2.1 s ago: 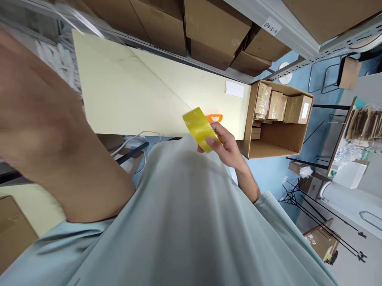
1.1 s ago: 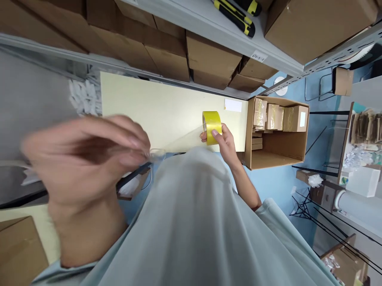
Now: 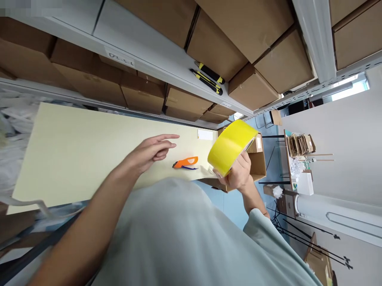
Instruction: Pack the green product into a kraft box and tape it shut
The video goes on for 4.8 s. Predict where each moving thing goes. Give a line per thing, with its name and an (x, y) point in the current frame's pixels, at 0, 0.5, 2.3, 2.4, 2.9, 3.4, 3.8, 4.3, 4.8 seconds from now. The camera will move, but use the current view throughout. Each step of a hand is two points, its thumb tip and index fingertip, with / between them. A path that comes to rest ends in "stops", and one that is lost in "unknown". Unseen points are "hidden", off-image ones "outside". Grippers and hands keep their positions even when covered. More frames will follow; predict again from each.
yellowish packing tape roll: (233, 147) (217, 167) (220, 160) (220, 160) (221, 158) (221, 158) (219, 159) (217, 161) (216, 164)
left hand: (179, 146)/(179, 139) (193, 170)/(201, 131) (229, 147)/(224, 159) (229, 148)/(228, 159) (233, 150)/(231, 162) (235, 150)/(234, 160) (230, 149)/(229, 161) (226, 153)/(230, 159) (228, 156)/(229, 166)
right hand: (205, 169)/(215, 167) (198, 185)/(204, 184) (242, 152)/(232, 158) (242, 152)/(233, 157) (239, 153)/(230, 159) (238, 155)/(228, 156) (235, 160)/(225, 157) (236, 160)/(225, 159) (235, 162)/(223, 160)

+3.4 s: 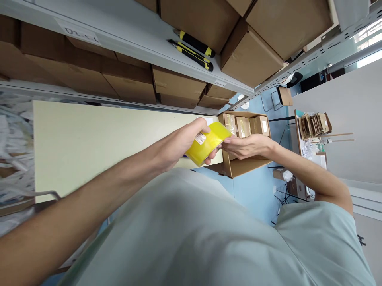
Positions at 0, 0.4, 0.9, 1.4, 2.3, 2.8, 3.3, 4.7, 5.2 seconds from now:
yellowish packing tape roll: (208, 143) (206, 144) (204, 147) (203, 150) (201, 154) (201, 158) (201, 157) (198, 163) (199, 153)
left hand: (218, 131)/(220, 144) (213, 131)/(215, 145) (208, 135)/(217, 144) (210, 140)/(215, 151) (208, 145)/(212, 156) (206, 148)/(215, 158) (205, 149)/(214, 156) (175, 167)/(167, 174) (168, 166)/(153, 160)
right hand: (232, 139)/(221, 140) (229, 144)/(217, 142) (229, 145)/(217, 144) (228, 147)/(215, 145) (226, 152)/(211, 151) (226, 154)/(212, 153) (224, 155)/(213, 153) (220, 158)/(210, 158) (219, 156)/(201, 160)

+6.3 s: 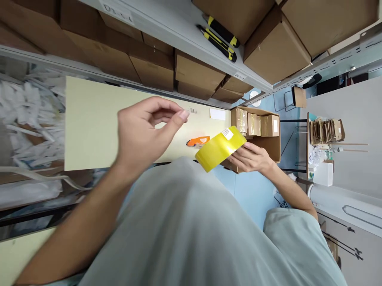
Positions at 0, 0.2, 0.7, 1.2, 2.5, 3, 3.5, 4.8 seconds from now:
yellowish packing tape roll: (220, 149) (221, 141) (221, 128) (222, 124) (215, 160) (211, 162) (204, 155) (205, 154)
small white label scrap: (192, 110) (188, 77) (183, 40) hidden hidden hidden hidden hidden
left hand: (190, 114)/(183, 115) (190, 72)/(181, 81) (183, 43)/(177, 46) (184, 39)/(168, 39) unknown
right hand: (230, 156)/(221, 157) (228, 149)/(220, 150) (226, 136)/(219, 135) (228, 133)/(221, 132) (232, 159)/(224, 159) (230, 159)/(219, 158) (225, 154)/(216, 151) (226, 154)/(218, 152)

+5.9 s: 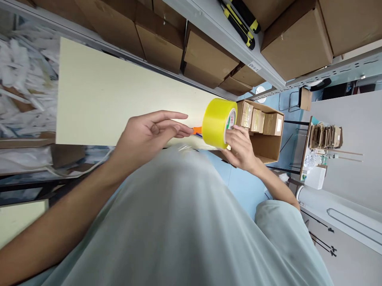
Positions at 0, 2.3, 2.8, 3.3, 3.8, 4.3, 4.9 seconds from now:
yellowish packing tape roll: (219, 123) (220, 146) (211, 148) (220, 141) (215, 141) (203, 136) (213, 134)
left hand: (188, 126)/(190, 121) (138, 155)/(137, 106) (188, 160)/(187, 168) (189, 166)/(182, 177) (186, 163)/(178, 175) (178, 160)/(165, 171) (165, 140)/(176, 147)
right hand: (219, 147)/(213, 140) (206, 173)/(215, 154) (201, 172)/(209, 154) (213, 160)/(216, 146) (229, 149)/(213, 139) (225, 131)/(202, 141) (222, 134)/(205, 134)

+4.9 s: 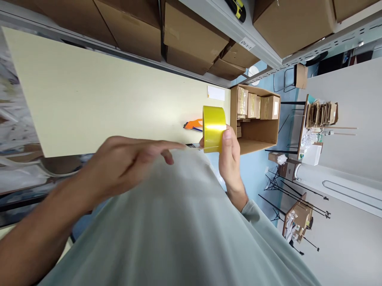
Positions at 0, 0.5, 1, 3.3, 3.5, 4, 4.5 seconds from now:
yellowish packing tape roll: (214, 129) (213, 130) (216, 126) (199, 140) (203, 134) (198, 144) hidden
left hand: (165, 142)/(177, 146) (204, 147)/(199, 153) (193, 148)/(188, 156) unknown
right hand: (225, 129)/(205, 129) (223, 129)/(211, 136) (231, 116)/(213, 125) (224, 133)/(214, 125) (223, 125)/(208, 122) (214, 127)/(203, 131) unknown

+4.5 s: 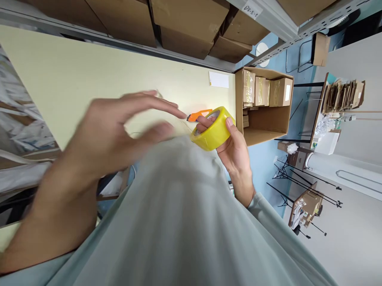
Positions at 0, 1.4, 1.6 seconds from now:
left hand: (171, 113)/(178, 116) (183, 126)/(167, 139) (169, 112)/(155, 120)

